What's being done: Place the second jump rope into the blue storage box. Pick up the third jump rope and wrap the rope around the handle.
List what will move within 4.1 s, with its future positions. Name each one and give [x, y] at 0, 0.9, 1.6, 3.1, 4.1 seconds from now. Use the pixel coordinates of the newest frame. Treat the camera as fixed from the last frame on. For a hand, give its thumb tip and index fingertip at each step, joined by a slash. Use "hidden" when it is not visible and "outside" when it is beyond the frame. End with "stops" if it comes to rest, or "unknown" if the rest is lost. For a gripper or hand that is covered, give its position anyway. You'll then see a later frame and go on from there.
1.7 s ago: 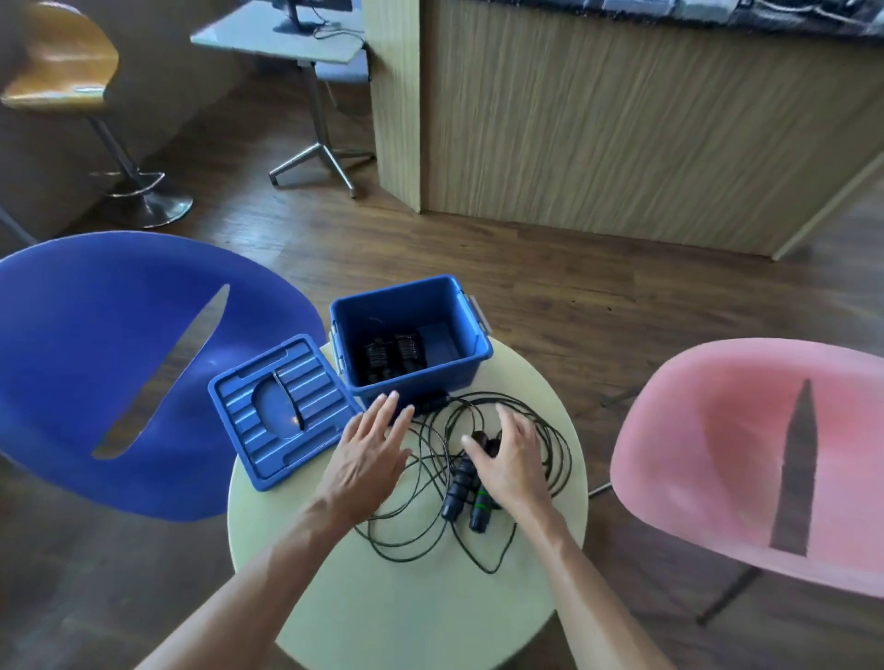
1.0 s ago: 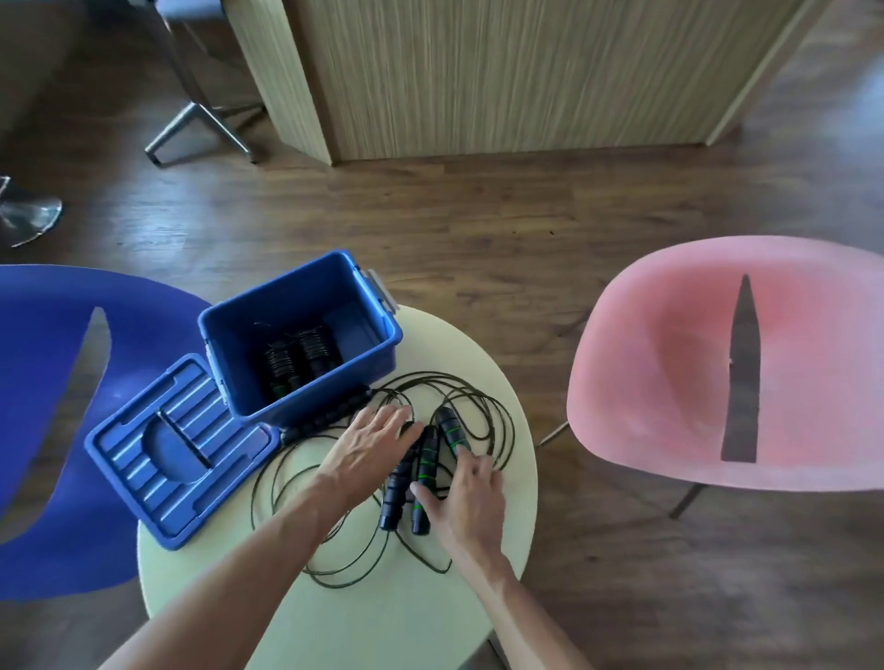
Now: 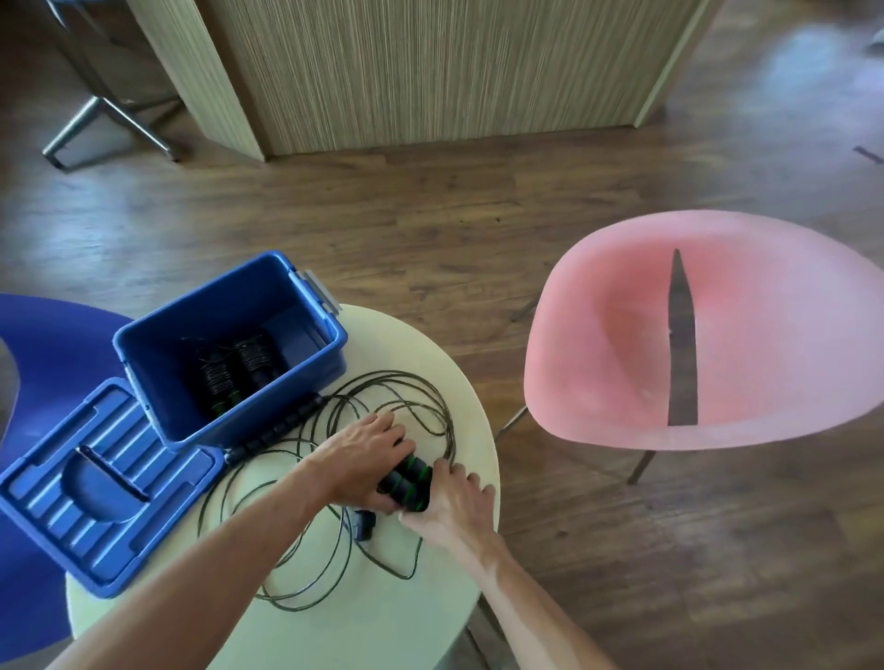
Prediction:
jump rope with green-striped black handles: [407, 482] [168, 276] [16, 278] outside [121, 251]
left hand: [402, 506]/[408, 456] outside outside outside outside/[53, 511]
right hand: [401, 504]/[437, 470] [61, 422]/[69, 329] outside outside [76, 323]/[89, 287]

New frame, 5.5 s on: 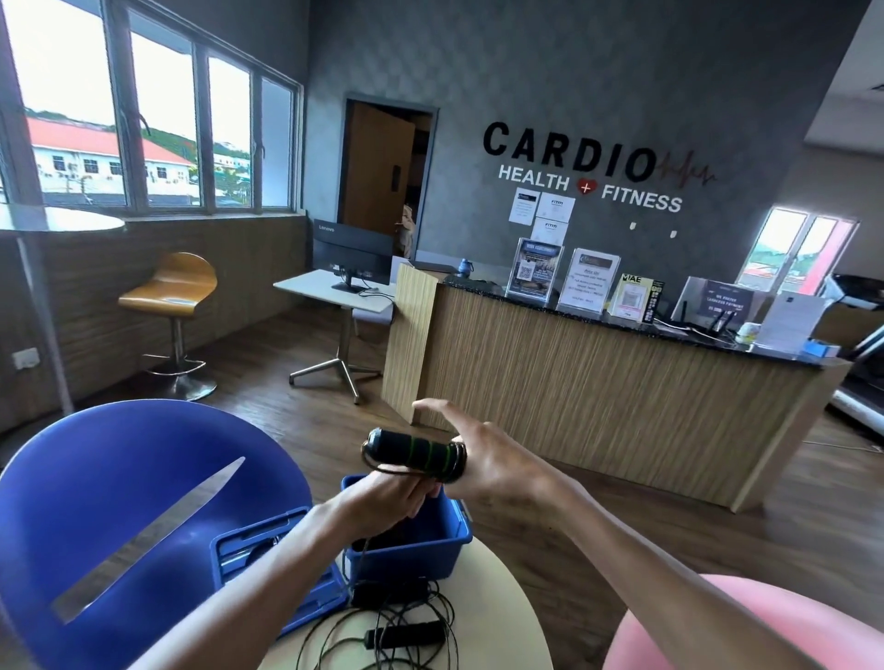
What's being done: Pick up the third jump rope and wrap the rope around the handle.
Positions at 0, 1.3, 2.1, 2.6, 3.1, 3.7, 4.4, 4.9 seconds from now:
jump rope with green-striped black handles: [418, 456] [447, 438] [458, 432] [446, 439] [415, 526] [452, 472] [441, 441] [443, 441]
left hand: [439, 484]/[436, 488] [471, 503]/[469, 531] [473, 461]/[471, 503] [457, 478]/[442, 510] [435, 488]/[418, 489] [445, 483]/[437, 467] [446, 474]/[434, 500] [435, 433]/[448, 467]
right hand: [437, 493]/[412, 406] [450, 454]/[455, 392] [473, 452]/[487, 445] [453, 482]/[468, 458] [413, 571]/[438, 530] [432, 488]/[434, 436] [434, 457]/[450, 395] [427, 461]/[454, 410]

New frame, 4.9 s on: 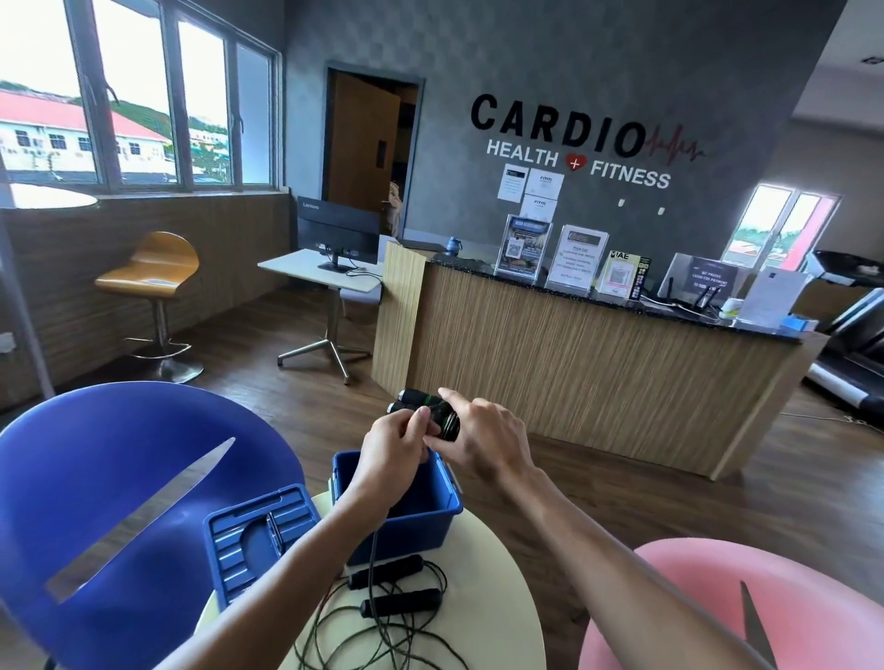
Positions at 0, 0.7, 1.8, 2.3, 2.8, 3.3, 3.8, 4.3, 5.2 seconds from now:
jump rope with green-striped black handles: [432, 413] [420, 417] [399, 473] [419, 404] [429, 417] [427, 409] [421, 411] [398, 464] [425, 406]
left hand: [424, 404]/[437, 438] [429, 440]/[435, 476] [403, 425]/[402, 432] [424, 427]/[415, 447] [418, 394]/[407, 437] [427, 409]/[419, 451] [415, 461]/[406, 496] [398, 472]/[406, 448] [415, 403]/[407, 426]
right hand: [417, 433]/[443, 383] [428, 439]/[452, 422] [411, 494]/[408, 444] [414, 423]/[425, 362] [424, 435]/[443, 399] [418, 429]/[455, 417] [424, 440]/[439, 418] [389, 510]/[397, 473] [410, 421]/[425, 369]

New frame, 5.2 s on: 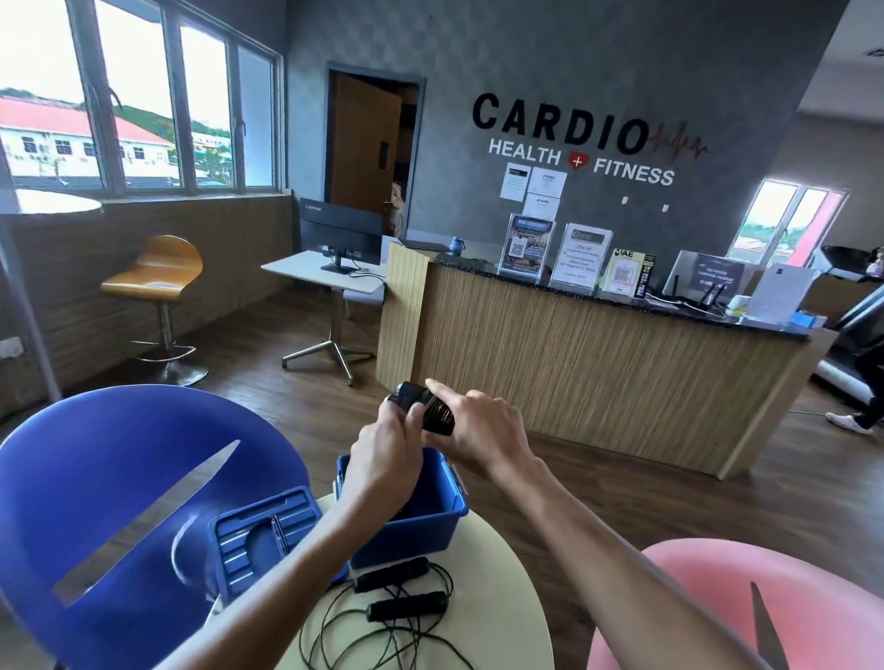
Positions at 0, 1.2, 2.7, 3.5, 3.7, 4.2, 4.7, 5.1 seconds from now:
jump rope with green-striped black handles: [428, 409] [433, 415] [404, 475] [412, 415] [413, 417] [414, 429] [416, 408] [388, 472]
left hand: [418, 405]/[411, 429] [418, 443]/[412, 475] [399, 419]/[399, 429] [395, 419]/[403, 450] [403, 424]/[409, 453] [402, 437]/[409, 468] [385, 456]/[376, 482] [375, 451]/[374, 450]
right hand: [413, 424]/[428, 371] [427, 437]/[448, 423] [393, 500]/[407, 450] [404, 433]/[420, 375] [406, 436]/[431, 382] [402, 450]/[428, 429] [400, 430]/[419, 413] [377, 506]/[379, 466]

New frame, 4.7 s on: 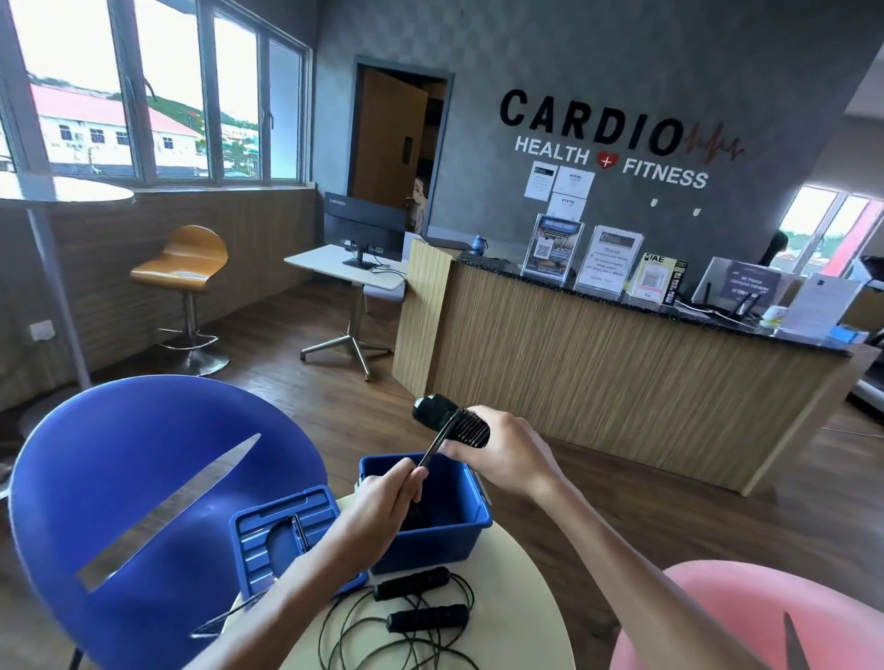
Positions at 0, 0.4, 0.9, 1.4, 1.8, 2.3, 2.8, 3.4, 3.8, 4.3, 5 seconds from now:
jump rope with green-striped black handles: [453, 421] [425, 489] [437, 482] [436, 442] [431, 441] [444, 435] [421, 531] [428, 493] [417, 483] stops
left hand: [420, 471]/[410, 497] [410, 464]/[408, 463] [411, 456]/[411, 455] [410, 450]/[427, 476] [408, 454]/[410, 482] [408, 481]/[401, 516] [398, 483]/[385, 483] [408, 465]/[412, 470] [391, 466]/[396, 469] [390, 451]/[391, 455] [395, 449]/[401, 452]
right hand: [438, 445]/[455, 426] [418, 530]/[418, 484] [416, 509]/[418, 434] [416, 464]/[437, 403] [414, 461]/[436, 423] [426, 452]/[443, 423] [420, 569]/[405, 503] [406, 516]/[425, 462] [397, 501]/[417, 451] [395, 499]/[418, 452] [396, 497]/[407, 446]

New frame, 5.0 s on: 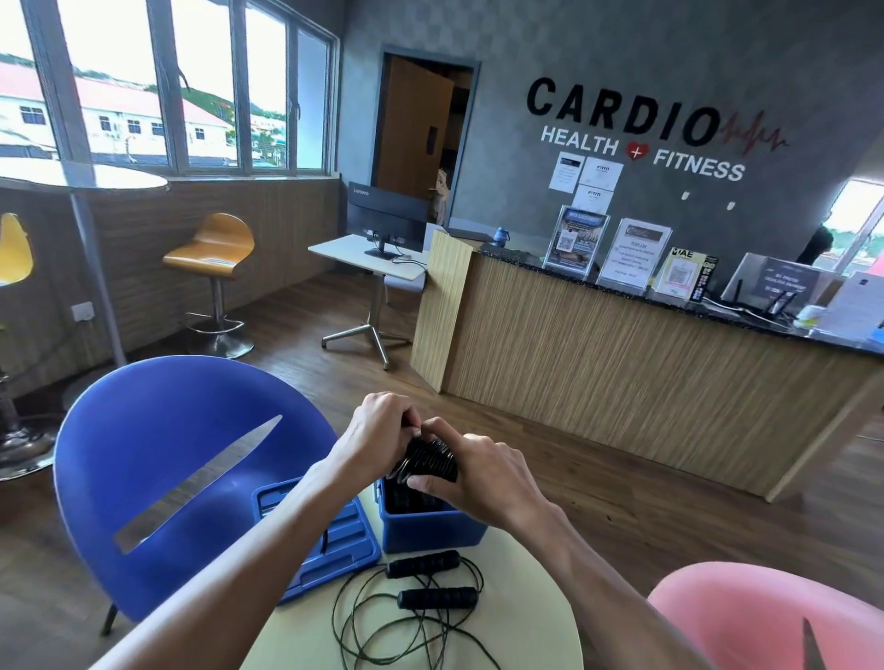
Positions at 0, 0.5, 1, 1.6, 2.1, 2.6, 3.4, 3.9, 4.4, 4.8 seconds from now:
jump rope with green-striped black handles: [427, 461] [420, 468] [427, 462] [432, 483] [438, 485] stops
left hand: [410, 430]/[416, 433] [402, 436]/[410, 436] [402, 433]/[412, 419] [411, 464]/[424, 469] [414, 463]/[437, 460] [420, 470]/[418, 481] [421, 476]/[418, 476] [414, 469]/[412, 483] [415, 467]/[416, 470] [418, 474]/[426, 470]
right hand: [409, 475]/[422, 427] [402, 482]/[409, 430] [413, 485]/[416, 425] [425, 511]/[428, 453] [433, 506]/[433, 440] [431, 514]/[439, 453] [419, 514]/[430, 463] [426, 525]/[424, 459] [423, 516]/[430, 458] [427, 518]/[428, 460]

